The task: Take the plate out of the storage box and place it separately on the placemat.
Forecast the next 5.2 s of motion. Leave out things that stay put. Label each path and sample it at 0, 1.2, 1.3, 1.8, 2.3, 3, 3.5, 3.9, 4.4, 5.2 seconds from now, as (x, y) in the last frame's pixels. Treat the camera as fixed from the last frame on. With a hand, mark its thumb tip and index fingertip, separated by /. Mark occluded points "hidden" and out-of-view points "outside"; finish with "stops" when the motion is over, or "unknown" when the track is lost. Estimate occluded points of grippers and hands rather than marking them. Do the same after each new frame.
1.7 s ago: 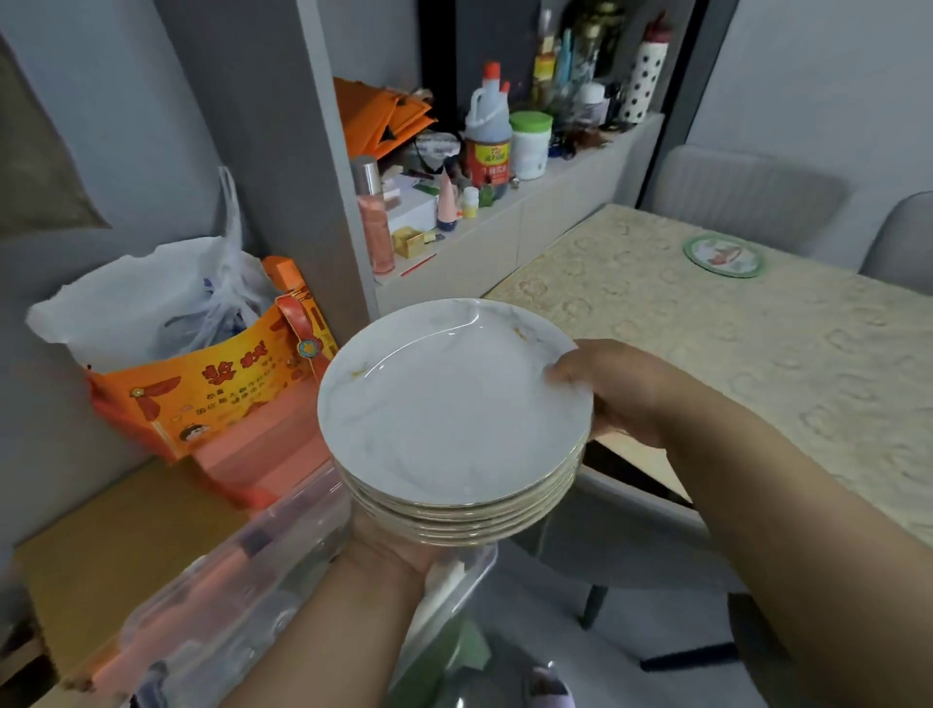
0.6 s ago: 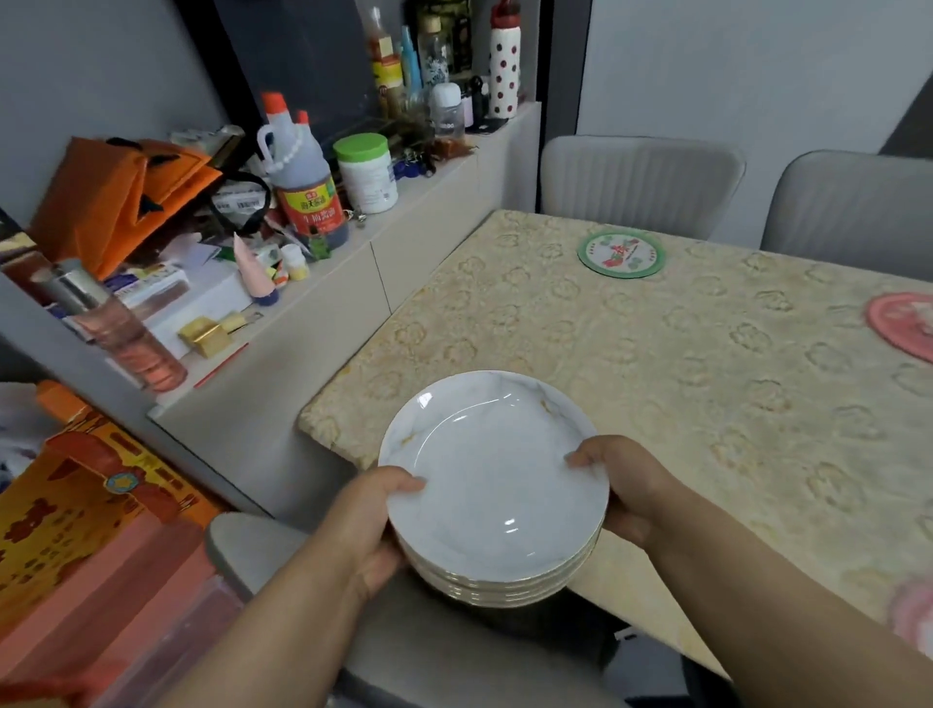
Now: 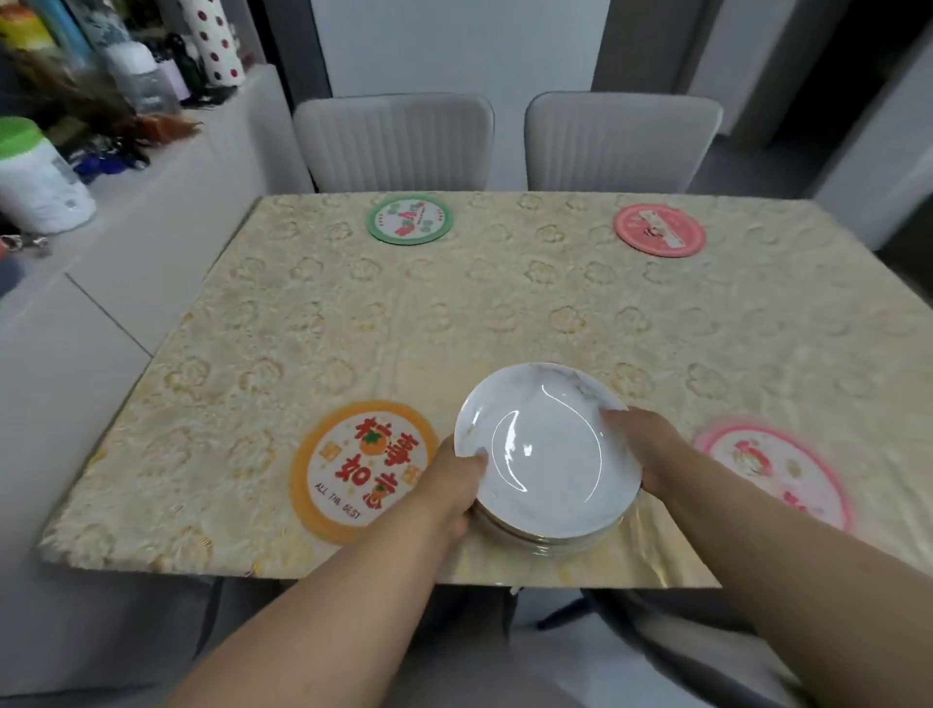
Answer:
stack of white plates: (548, 457) (562, 447) (562, 447) (562, 447) (562, 447) (562, 447) (562, 447) (562, 447) (562, 447) (633, 389)
white marbled plate: hidden hidden hidden hidden (551, 445) (656, 412) (776, 474) (772, 464) stops
left hand: (489, 449)/(500, 431) (258, 441)/(258, 451) (264, 458)/(259, 456) (279, 462)/(261, 461) (473, 412)/(456, 433) (570, 393)/(565, 422) (681, 470)/(694, 489) (699, 455)/(698, 487) (512, 426)/(472, 431) (548, 367)/(528, 370)
right hand: (591, 425)/(586, 423) (449, 385)/(442, 393) (445, 394)/(440, 402) (447, 399)/(438, 410) (632, 413)/(637, 409) (764, 424)/(751, 421) (899, 480)/(895, 470) (876, 454)/(866, 446) (625, 405)/(630, 404) (719, 389)/(699, 383)

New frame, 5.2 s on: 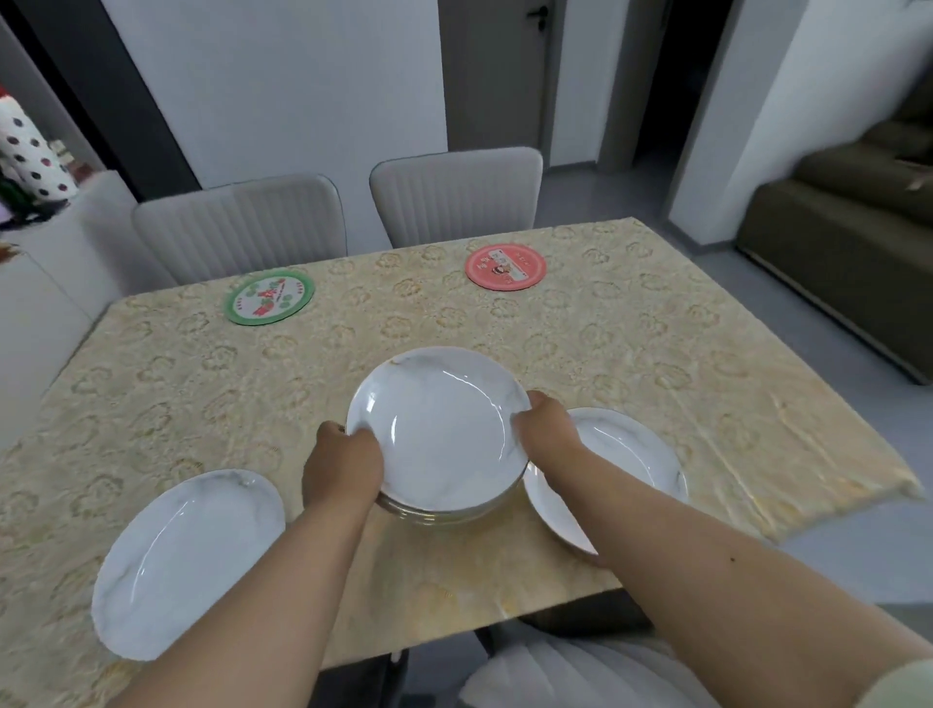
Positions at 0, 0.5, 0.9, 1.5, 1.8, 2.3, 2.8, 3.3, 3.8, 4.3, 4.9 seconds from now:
stack of white plates: (439, 435) (688, 388) (793, 379) (786, 307) (780, 272) (715, 266) (625, 249) (595, 252) stops
white marbled plate: hidden hidden hidden hidden hidden hidden hidden hidden (602, 238) (563, 224) (507, 258)
left hand: (355, 431)/(347, 435) (611, 364)/(596, 386) (713, 346)/(691, 375) (743, 274)/(704, 312) (751, 256)/(718, 290) (718, 256)/(691, 286) (627, 239)/(625, 268) (607, 254)/(627, 263) (626, 245)/(644, 251) (586, 234)/(604, 239) (533, 275)/(533, 278)
right hand: (521, 416)/(507, 414) (770, 374)/(757, 372) (868, 340)/(849, 352) (846, 277)/(829, 285) (825, 231)/(810, 240) (730, 221)/(720, 233) (623, 206)/(620, 215) (571, 213)/(571, 220) (566, 214)/(569, 211) (531, 194)/(537, 196) (498, 226)/(492, 232)

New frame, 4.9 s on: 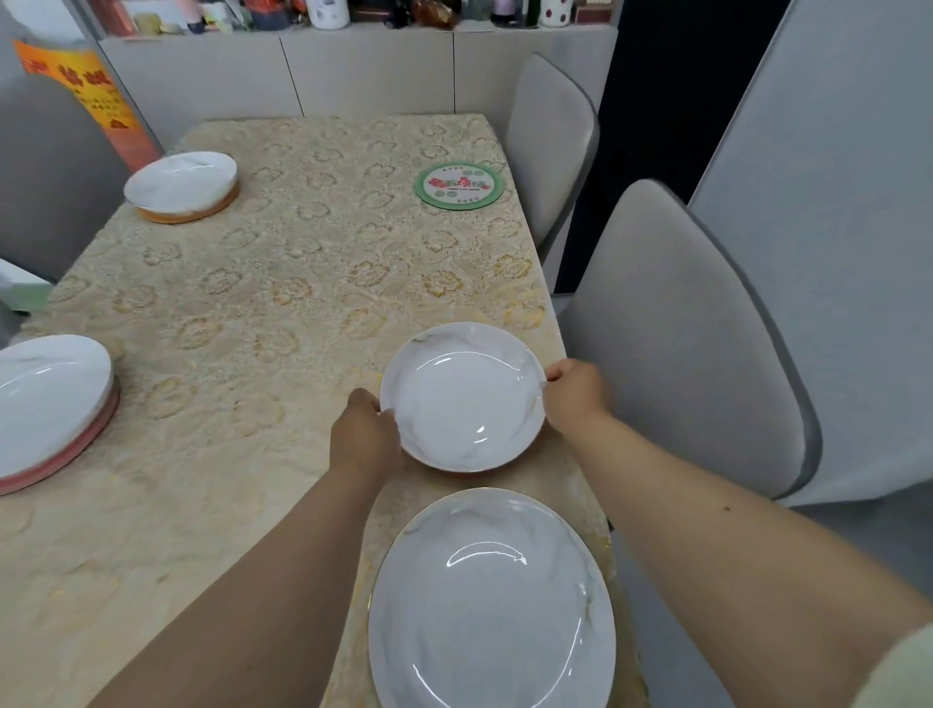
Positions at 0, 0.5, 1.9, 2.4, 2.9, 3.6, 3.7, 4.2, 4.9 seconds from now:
stack of white plates: (491, 610) (491, 610) (568, 353) (689, 246) (596, 182) (500, 185) (492, 194) (495, 167) (495, 167)
white marbled plate: (464, 396) (447, 419) stops
white marbled plate: hidden hidden hidden hidden hidden hidden hidden (469, 243) (451, 163)
left hand: (382, 415)/(381, 417) (382, 435)/(378, 457) (461, 334)/(457, 375) (594, 245)/(586, 288) (514, 187)/(529, 225) (430, 238)/(454, 259) (428, 252)/(448, 278) (439, 287)/(446, 310) (423, 203)/(427, 218)
right hand: (556, 387)/(543, 380) (538, 407)/(545, 421) (666, 268)/(644, 289) unknown

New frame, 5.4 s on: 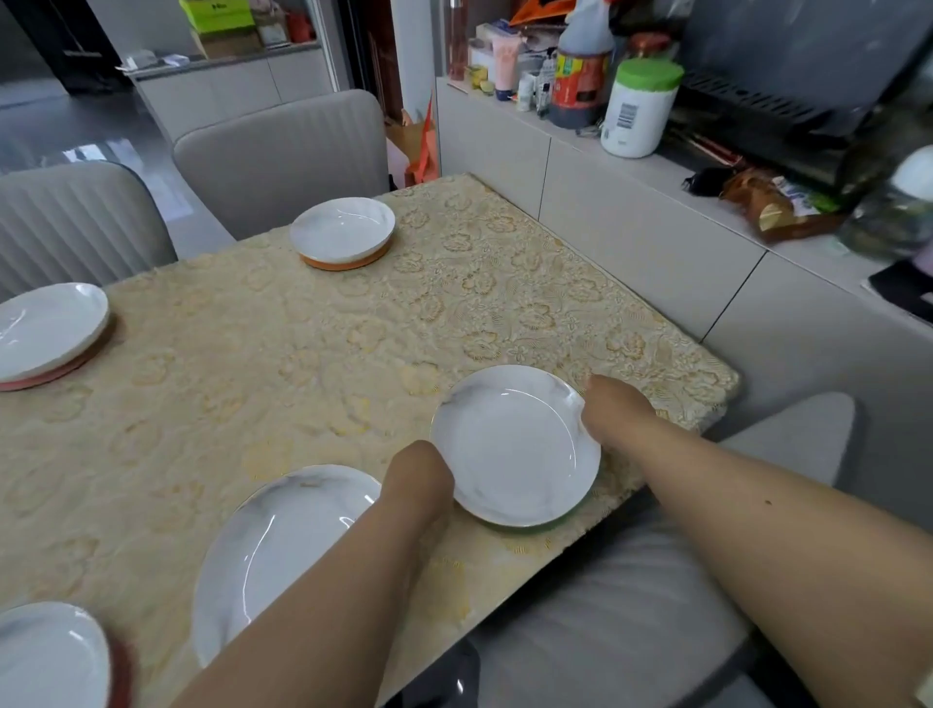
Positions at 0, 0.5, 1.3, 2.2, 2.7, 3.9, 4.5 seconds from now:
stack of white plates: (280, 555) (280, 555) (300, 590) outside outside outside hidden
left hand: (431, 470)/(437, 479) (423, 473)/(434, 479) (215, 562)/(193, 568) outside outside outside outside
right hand: (595, 404)/(591, 398) (597, 412)/(591, 410) (370, 491)/(389, 479) (133, 620)/(115, 619) outside outside outside

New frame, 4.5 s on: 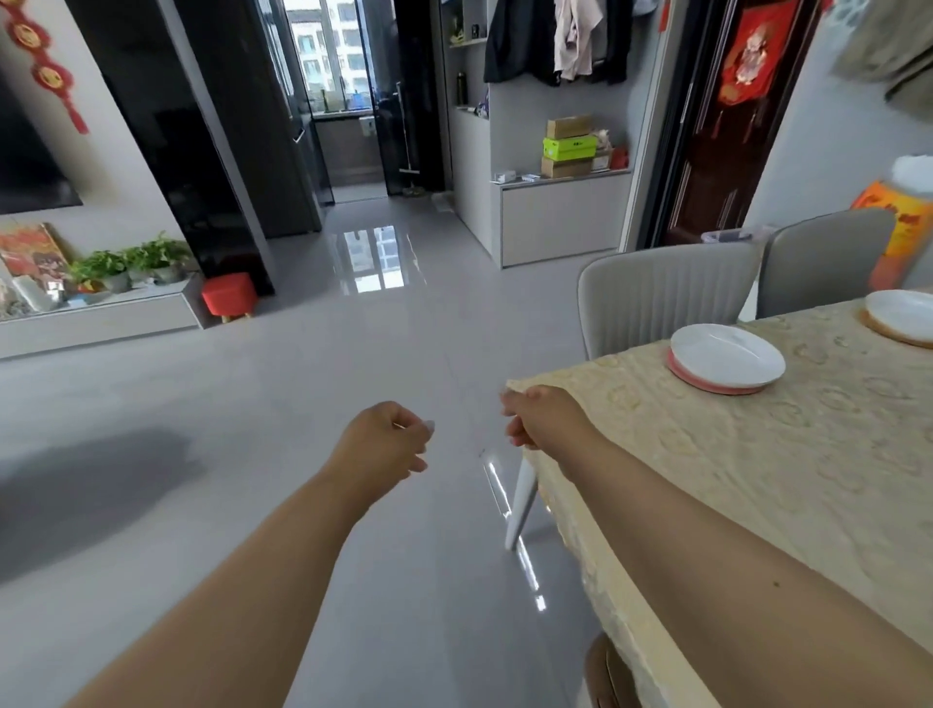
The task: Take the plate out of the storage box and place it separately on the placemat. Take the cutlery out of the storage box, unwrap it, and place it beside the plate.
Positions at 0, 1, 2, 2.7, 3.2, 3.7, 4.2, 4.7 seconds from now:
left hand: (430, 420)/(425, 435) (467, 200)/(466, 208) (657, 179)/(660, 180) (752, 196)/(757, 199) (772, 243)/(777, 242) (766, 259)/(772, 259) (762, 264)/(767, 265) (764, 267)/(769, 266)
right hand: (499, 389)/(505, 416) (502, 197)/(498, 210) (685, 180)/(682, 189) (793, 223)/(788, 227) (791, 285)/(789, 295) (758, 295)/(777, 315) (761, 299)/(779, 315) (760, 300)/(763, 301)

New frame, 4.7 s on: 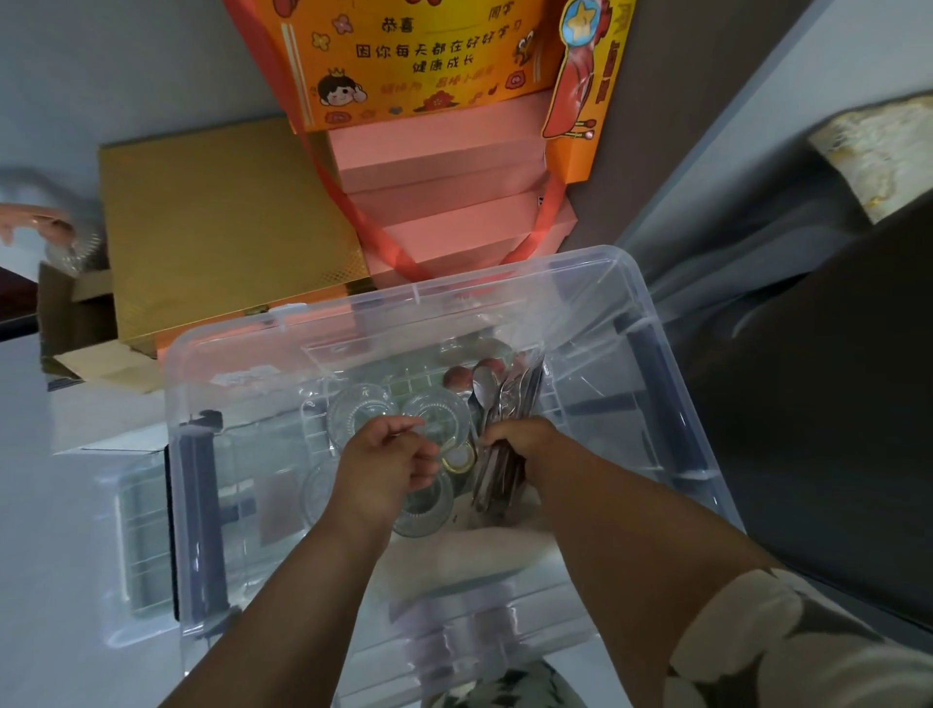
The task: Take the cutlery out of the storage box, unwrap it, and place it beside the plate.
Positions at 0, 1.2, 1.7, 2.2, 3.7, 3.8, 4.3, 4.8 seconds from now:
bundle of plastic-wrapped cutlery: (504, 435) (506, 444) (547, 447) (557, 476) hidden hidden outside outside
left hand: (418, 434)/(425, 423) (444, 444)/(451, 439) (492, 442)/(504, 443) (553, 377)/(597, 432) unknown
right hand: (478, 450)/(484, 444) (482, 444)/(485, 446) (522, 435)/(524, 439) (502, 447)/(487, 442) unknown

